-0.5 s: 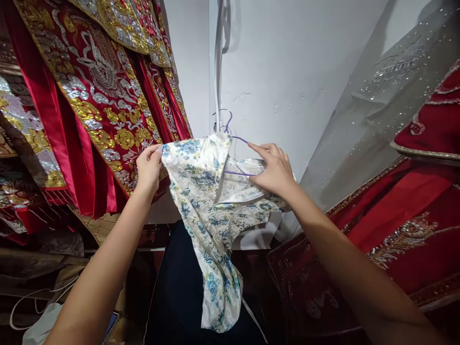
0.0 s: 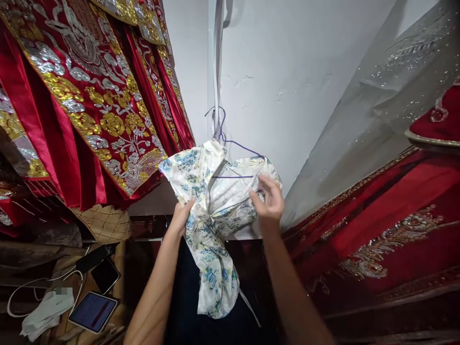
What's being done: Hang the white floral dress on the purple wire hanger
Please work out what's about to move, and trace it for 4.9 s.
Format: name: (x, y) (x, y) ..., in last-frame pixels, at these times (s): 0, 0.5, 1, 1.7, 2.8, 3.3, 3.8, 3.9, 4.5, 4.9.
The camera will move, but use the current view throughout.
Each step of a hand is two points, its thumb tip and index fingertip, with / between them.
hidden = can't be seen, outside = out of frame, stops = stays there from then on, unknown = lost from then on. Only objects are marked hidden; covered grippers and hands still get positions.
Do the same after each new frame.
white floral dress: (214, 218) (211, 216) (215, 216) (212, 214) (218, 210) (217, 213) (221, 244) (220, 235) (215, 224) (218, 221)
left hand: (198, 198)/(195, 193) (197, 216)/(192, 208) (198, 220)/(194, 213) (184, 225)/(174, 219) (222, 165)/(224, 162) (171, 185)/(184, 189) (229, 186)/(232, 183) (226, 183)/(231, 181) (162, 195)/(161, 196) (167, 157)/(168, 160)

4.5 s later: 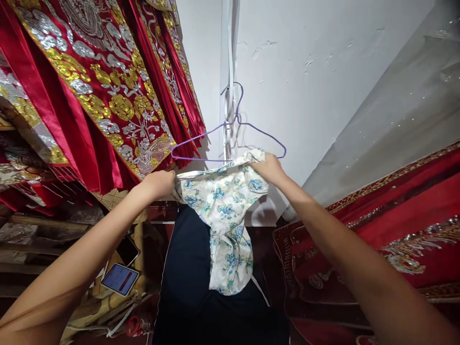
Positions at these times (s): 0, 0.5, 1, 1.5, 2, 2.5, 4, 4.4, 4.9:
white floral dress: (226, 211) (231, 208) (235, 206) (244, 194) (238, 197) (238, 232) (231, 200) (234, 205) (232, 204)
purple wire hanger: (230, 139) (230, 139) (249, 138) (235, 122) (238, 127) (228, 147) (218, 123) (237, 135) (231, 139)
left hand: (174, 181)/(172, 182) (177, 142)/(179, 146) (190, 141)/(195, 142) (198, 134)/(200, 134) (199, 133)/(201, 137) (234, 130)/(220, 147) (211, 104)/(207, 115) (231, 115)/(225, 125) (198, 153)/(197, 140)
right hand: (247, 164)/(249, 165) (261, 172)/(265, 172) (266, 174)/(269, 178) (303, 145)/(297, 149) (302, 135)/(289, 150) (269, 207)/(254, 207) (255, 103)/(259, 104) (279, 121)/(282, 124) (265, 144)/(258, 139)

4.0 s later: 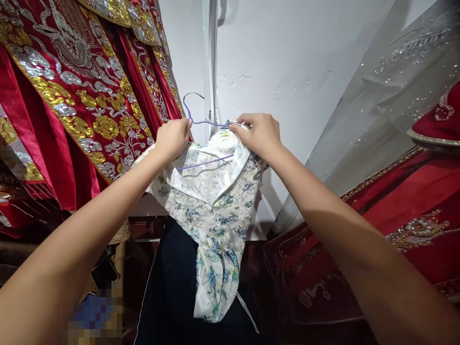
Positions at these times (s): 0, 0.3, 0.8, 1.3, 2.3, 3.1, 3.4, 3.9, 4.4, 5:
purple wire hanger: (198, 144) (216, 154) (212, 157) (208, 155) stops
left hand: (194, 125)/(191, 134) (212, 135)/(208, 143) (184, 168)/(183, 156) (210, 173)/(207, 170) (206, 216)/(207, 207) (214, 246)/(217, 247) (212, 248)/(213, 251) (211, 248)/(214, 255) (216, 264)/(212, 274) (202, 148)/(203, 153)
right hand: (233, 126)/(237, 126) (254, 141)/(258, 143) (244, 161)/(238, 156) (217, 173)/(219, 164) (210, 206)/(209, 215) (216, 243)/(219, 254) (209, 249)/(217, 252) (215, 243)/(215, 246) (226, 159)/(228, 163) (215, 171)/(217, 177)

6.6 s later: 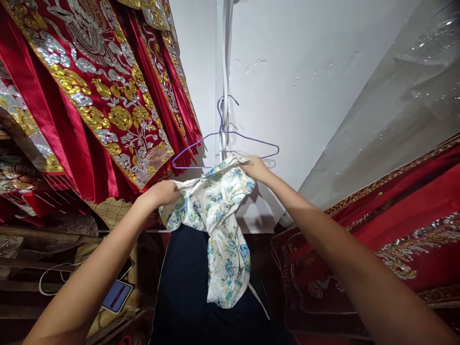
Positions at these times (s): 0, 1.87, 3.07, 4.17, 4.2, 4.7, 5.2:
white floral dress: (221, 218) (231, 203) (227, 199) (221, 205) (221, 205) (217, 209) (224, 204)
purple wire hanger: (224, 148) (221, 137) (237, 132) (230, 147) stops
left hand: (182, 191)/(175, 195) (192, 139)/(186, 147) unknown
right hand: (238, 165)/(237, 166) (302, 143)/(279, 137) (257, 161)/(267, 124) (231, 210)/(227, 224) (231, 209)/(227, 225) (227, 220)/(230, 236) (228, 207)/(227, 220)

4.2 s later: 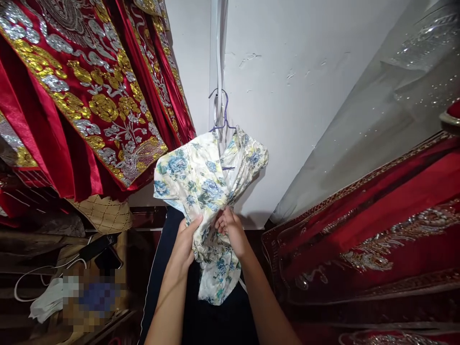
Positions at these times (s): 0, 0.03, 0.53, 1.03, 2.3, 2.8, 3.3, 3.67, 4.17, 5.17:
white floral dress: (213, 203) (213, 203) (209, 207) (216, 202) (221, 208) (222, 249) (226, 226) (228, 225) (234, 219) (215, 216)
left hand: (202, 216)/(200, 210) (202, 217)/(200, 211) (180, 214)/(168, 210) (221, 223)/(222, 226) unknown
right hand: (223, 208)/(219, 222) (223, 208)/(219, 224) (219, 218)/(222, 234) (220, 206)/(219, 219) (219, 194)/(217, 206) (236, 187)/(219, 189) (243, 154)/(246, 149) (233, 169)/(222, 161) (267, 140)/(257, 142) (238, 165)/(234, 163)

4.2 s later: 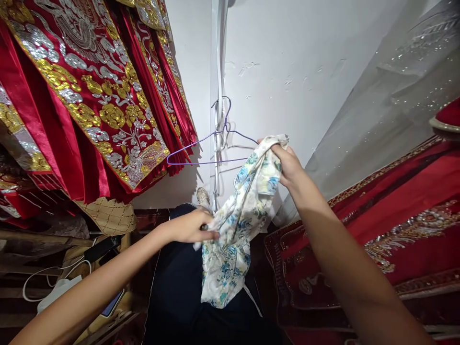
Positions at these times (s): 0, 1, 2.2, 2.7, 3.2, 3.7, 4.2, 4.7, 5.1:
white floral dress: (236, 220) (217, 219) (231, 203) (229, 203) (235, 190) (206, 251) (208, 208) (213, 199) (216, 211)
purple wire hanger: (219, 147) (219, 147) (221, 142) (219, 138) (236, 124) (195, 176) (204, 144) (211, 129) (217, 147)
left hand: (221, 238)/(211, 238) (179, 186)/(173, 192) (184, 144)/(186, 143) (189, 144)/(181, 155) (181, 132)/(183, 136) (207, 157)/(207, 178) unknown
right hand: (266, 145)/(257, 146) (239, 168)/(235, 166) (275, 171)/(272, 162) unknown

